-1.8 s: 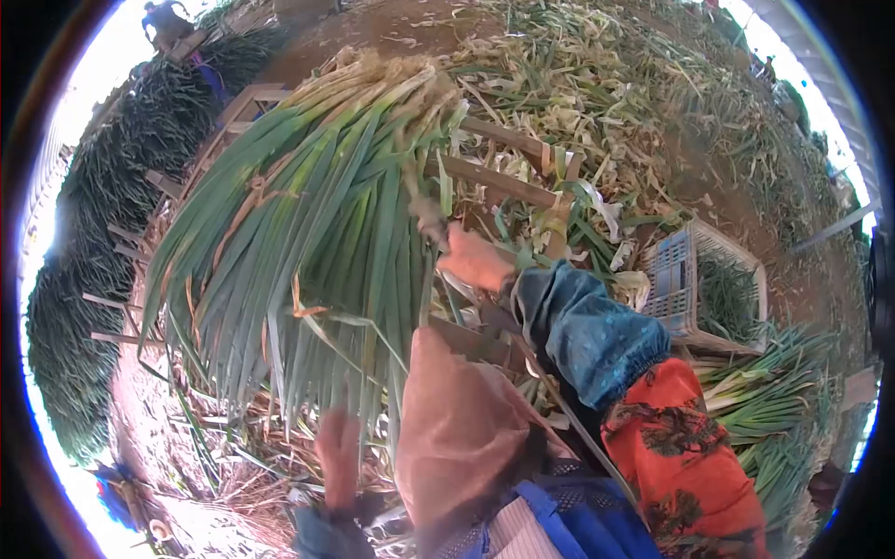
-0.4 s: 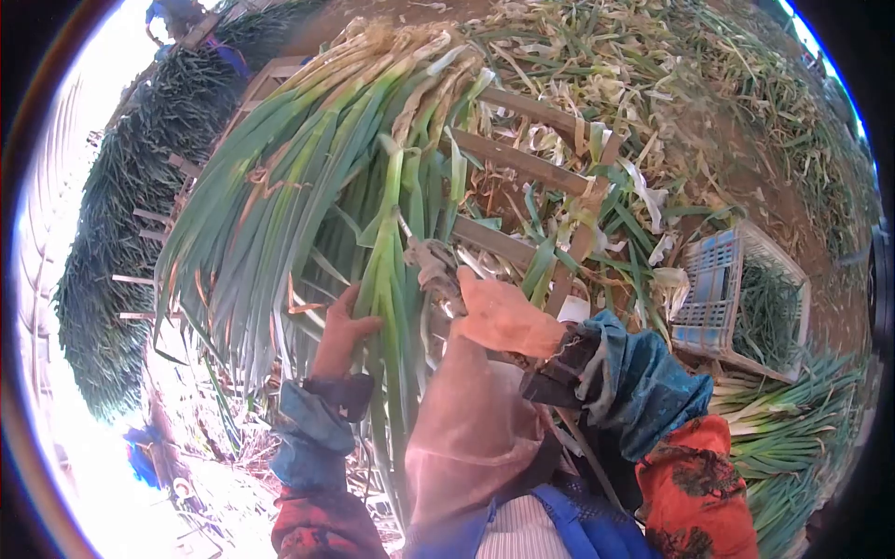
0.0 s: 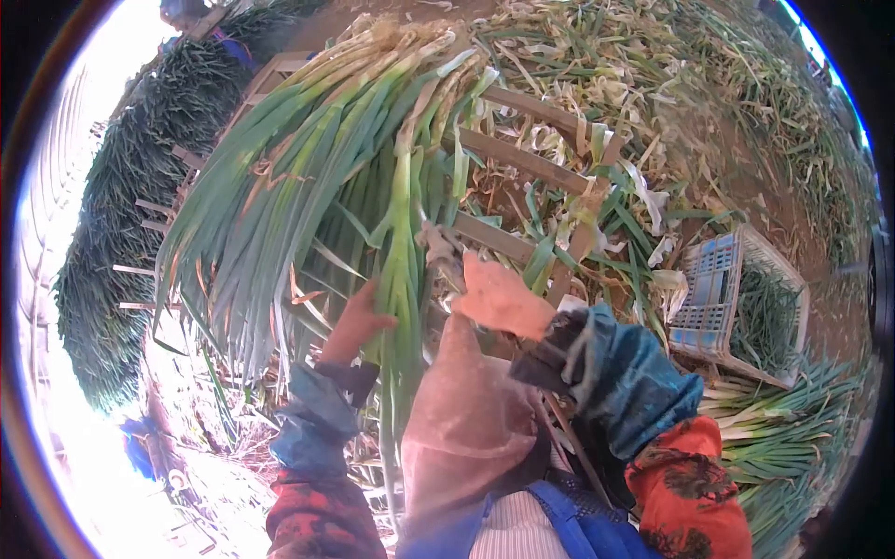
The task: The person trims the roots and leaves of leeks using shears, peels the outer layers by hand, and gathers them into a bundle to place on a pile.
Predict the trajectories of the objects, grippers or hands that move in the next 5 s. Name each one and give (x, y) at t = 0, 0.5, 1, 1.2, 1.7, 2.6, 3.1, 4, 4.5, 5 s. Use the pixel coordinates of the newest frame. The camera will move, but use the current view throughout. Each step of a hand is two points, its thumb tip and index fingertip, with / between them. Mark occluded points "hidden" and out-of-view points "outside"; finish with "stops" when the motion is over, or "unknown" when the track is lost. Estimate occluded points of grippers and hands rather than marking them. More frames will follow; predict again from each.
cloth-wrapped trimming tool with hose: (442, 254) (437, 225) (439, 227) (449, 211) (446, 222) (467, 214) (475, 200) (446, 223) (466, 208) (481, 204)
leek: (401, 252) (416, 201) (412, 258) (419, 267) (450, 262) (492, 234) stops
leek: hidden hidden hidden hidden hidden (422, 159) (433, 137) (422, 245) (431, 267) (444, 270)
left hand: (396, 316)/(388, 278) (420, 212)/(408, 194) (413, 313)/(404, 275) (415, 332)/(409, 295) (444, 312)/(440, 273) (443, 272)/(437, 258) (428, 157)/(421, 151) (429, 280)/(406, 237) (433, 300)/(422, 264) (448, 305)/(443, 274)
right hand: (459, 302)/(471, 273) (460, 273)/(473, 252) (460, 270)/(473, 242) (463, 251)/(478, 228) (469, 270)/(485, 249) (484, 259)/(498, 232) (490, 252)/(505, 228) (466, 273)/(483, 247) (480, 247)/(494, 231) (497, 241)/(508, 228)

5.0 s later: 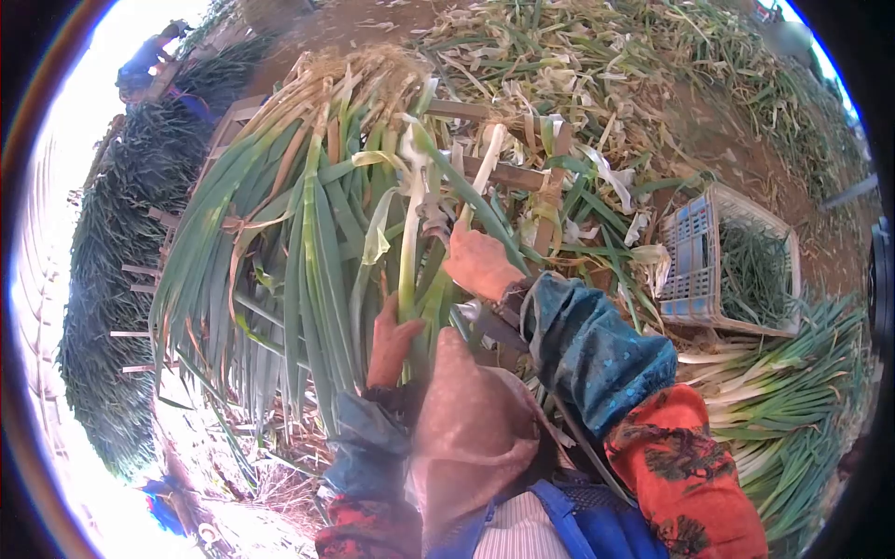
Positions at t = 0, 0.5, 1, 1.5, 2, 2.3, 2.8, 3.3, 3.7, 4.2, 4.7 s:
cloth-wrapped trimming tool with hose: (435, 219) (443, 209) (488, 204) (434, 211) (373, 264) (392, 274) (400, 244) (398, 246) (404, 250) (445, 221) (384, 223)
leek: (407, 291) (408, 291) (444, 253) (426, 242) stops
leek: (310, 189) (310, 189) (310, 189) (306, 193) (325, 243) (360, 255) (361, 280) (365, 306) (373, 304) (384, 215) (384, 215)
left hand: (419, 323)/(411, 294) (422, 331)/(416, 299) (456, 292)/(443, 264) (336, 213)/(297, 207) (362, 291)/(325, 259) (383, 301)/(360, 277) (388, 313)/(378, 289) (398, 351)/(398, 325) (399, 351)/(397, 324) (386, 244)/(378, 226) (316, 264)/(298, 234)
right hand: (456, 253)/(465, 238) (458, 251)/(468, 231) (497, 240)/(511, 222) (447, 260)/(462, 233) (411, 313)/(410, 276) (425, 325)/(429, 285) (428, 289)/(437, 259) (423, 289)/(431, 263) (432, 293)/(441, 267) (466, 263)/(480, 236) (414, 279)/(423, 237)

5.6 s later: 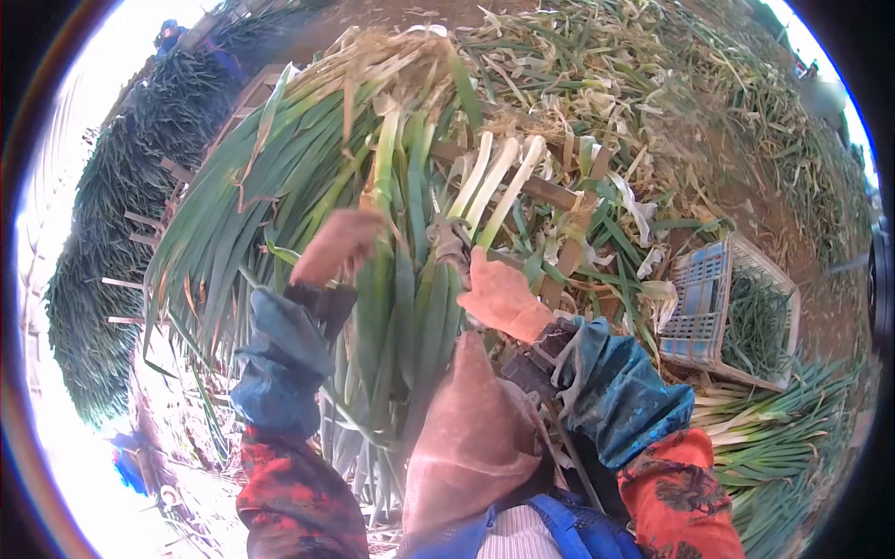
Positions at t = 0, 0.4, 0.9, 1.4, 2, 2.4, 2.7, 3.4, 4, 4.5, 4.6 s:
cloth-wrapped trimming tool with hose: (449, 245) (421, 258) (417, 265) (425, 262) (430, 245) (425, 255) (489, 217) (407, 281) (408, 299) (411, 271) (415, 270)
thick leek: (382, 196) (382, 193) (375, 264) (393, 301) (394, 306) (390, 303) (451, 251) (446, 273) stops
leek: hidden hidden hidden (353, 255) (353, 255) (353, 255) (353, 255) (353, 255) (369, 243) (374, 241) (373, 231)
left hand: (374, 238)/(382, 236) (379, 222)/(383, 217) (375, 297)/(377, 284) (405, 348)/(398, 319) (402, 357)/(404, 334) (400, 344)/(405, 316) (458, 296)/(457, 266) (357, 276)/(342, 258) (361, 244)/(366, 243) (359, 249)/(359, 241) (354, 241)/(350, 230)
right hand: (465, 294)/(481, 267) (448, 318)/(460, 284) (446, 324)/(456, 283) (449, 313)/(460, 279) (452, 293)/(464, 267) (452, 312)/(461, 280) (496, 278)/(514, 251) (434, 335)/(444, 300) (439, 356)/(448, 316) (436, 326)/(449, 294) (438, 324)/(451, 293)

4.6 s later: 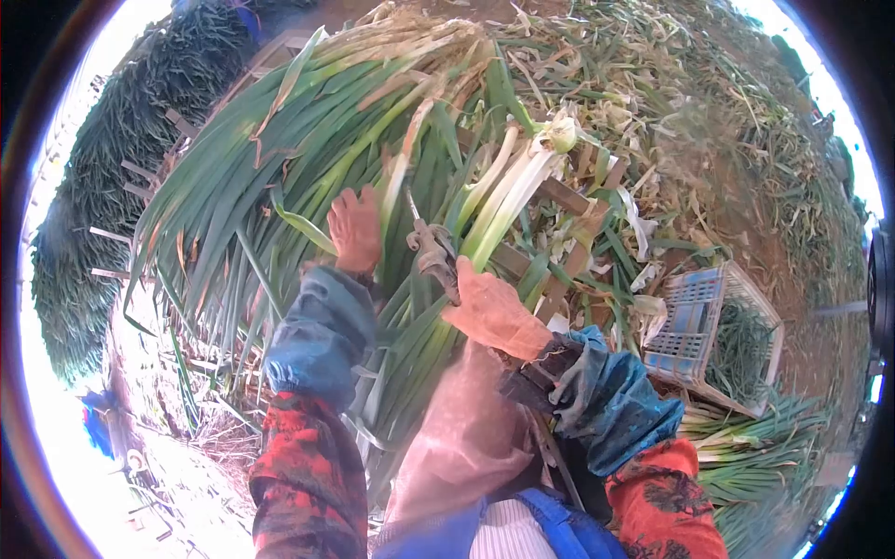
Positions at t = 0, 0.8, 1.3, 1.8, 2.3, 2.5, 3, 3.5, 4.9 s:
cloth-wrapped trimming tool with hose: (434, 252) (500, 221) (545, 218) (557, 213) (540, 223) (564, 214) (549, 197) (499, 198) (468, 243)
leek: (387, 207) (463, 189) hidden hidden hidden hidden hidden hidden hidden
bunch of peeled leeks: hidden hidden (528, 200) (532, 206) (521, 230) (524, 230) (523, 225) (509, 226) (509, 226)
left hand: (366, 214)/(363, 202) (452, 203)/(448, 203) (493, 228)/(486, 213) (496, 242)/(489, 231) (485, 278)/(476, 254) (496, 297)/(489, 275) (502, 298)/(491, 275) (399, 194)/(379, 179) (390, 184)/(387, 176)
right hand: (451, 309)/(466, 279) (507, 272)/(527, 250) (545, 258)/(566, 245) (555, 250)/(572, 240) (538, 264)/(557, 251) (558, 258)/(577, 247) (549, 238)/(567, 226) (502, 250)/(521, 231) (482, 302)/(495, 273)

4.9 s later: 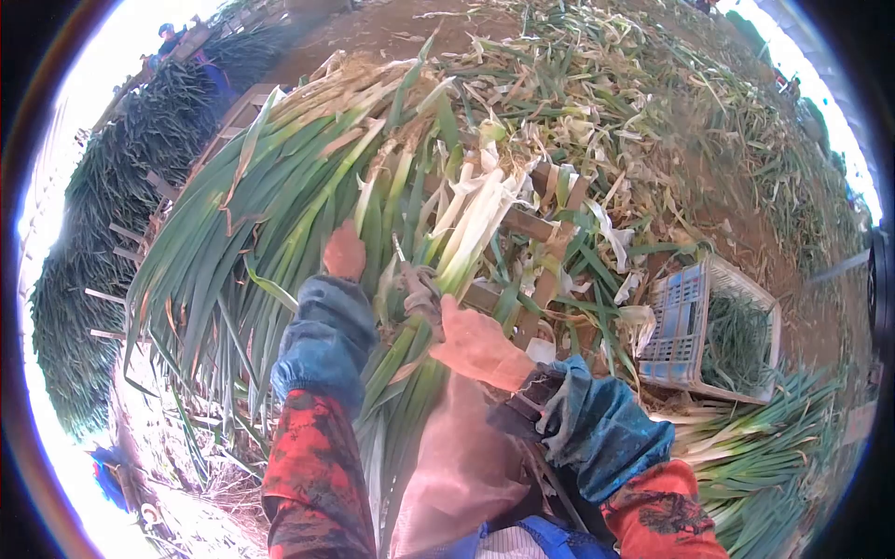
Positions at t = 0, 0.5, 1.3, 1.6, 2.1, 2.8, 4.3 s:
cloth-wrapped trimming tool with hose: (421, 292) (420, 290) (484, 259) (436, 258) (398, 269) (417, 287) (457, 271)
leek: (358, 224) (373, 272) (428, 261) hidden hidden hidden hidden
leek: hidden hidden hidden (362, 241) (363, 235) (365, 256) (409, 278)
left hand: (353, 239)/(350, 231) (378, 296)/(365, 271) (437, 289)/(433, 272) (426, 301)/(426, 284) (363, 266)/(350, 248) (364, 279)/(355, 275) (400, 313)/(398, 307)
right hand: (442, 347)/(452, 318) (439, 342)/(453, 310) (489, 308)/(510, 286) (449, 312)/(468, 287) (419, 319)/(432, 295) (431, 336)/(446, 308) (466, 322)/(487, 297)

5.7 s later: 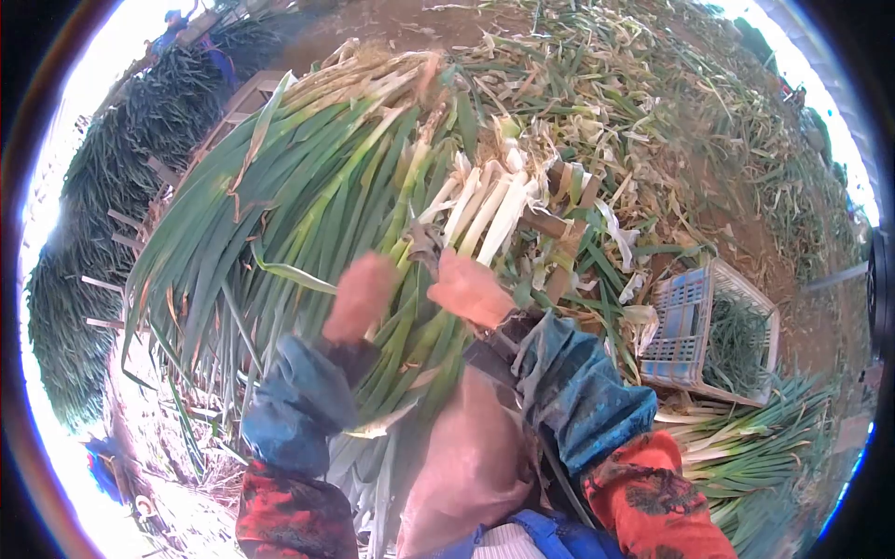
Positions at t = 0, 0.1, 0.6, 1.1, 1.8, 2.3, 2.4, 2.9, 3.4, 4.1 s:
cloth-wrapped trimming tool with hose: (427, 245) (422, 243) (433, 238) (438, 248) (427, 272) (439, 253) (445, 245) (457, 278) (586, 246) hidden
bunch of peeled leeks: (461, 245) (461, 245) (461, 245) (461, 245) (461, 245) (461, 245) (461, 245) (461, 245) (461, 245) (459, 275)
leek: (403, 203) (403, 203) (423, 171) (407, 179) (382, 258) (399, 292) (395, 296) (400, 295) (372, 259) (411, 246)
left hand: (388, 279)/(389, 276) (386, 228)/(388, 225) (406, 212)/(400, 204) (382, 211)/(376, 207) (374, 302)/(363, 288) (383, 340)/(373, 320) (382, 345)/(372, 324) (390, 344)/(390, 337) (363, 283)/(359, 273) (391, 285)/(389, 271)
right hand: (436, 288)/(451, 271) (432, 286)/(446, 268) (445, 283)/(457, 266) (453, 306)/(471, 276) (446, 322)/(460, 297) (455, 302)/(469, 281) (456, 290)/(472, 272) (474, 320)/(488, 302) (579, 276)/(597, 270) (464, 291)/(465, 293)

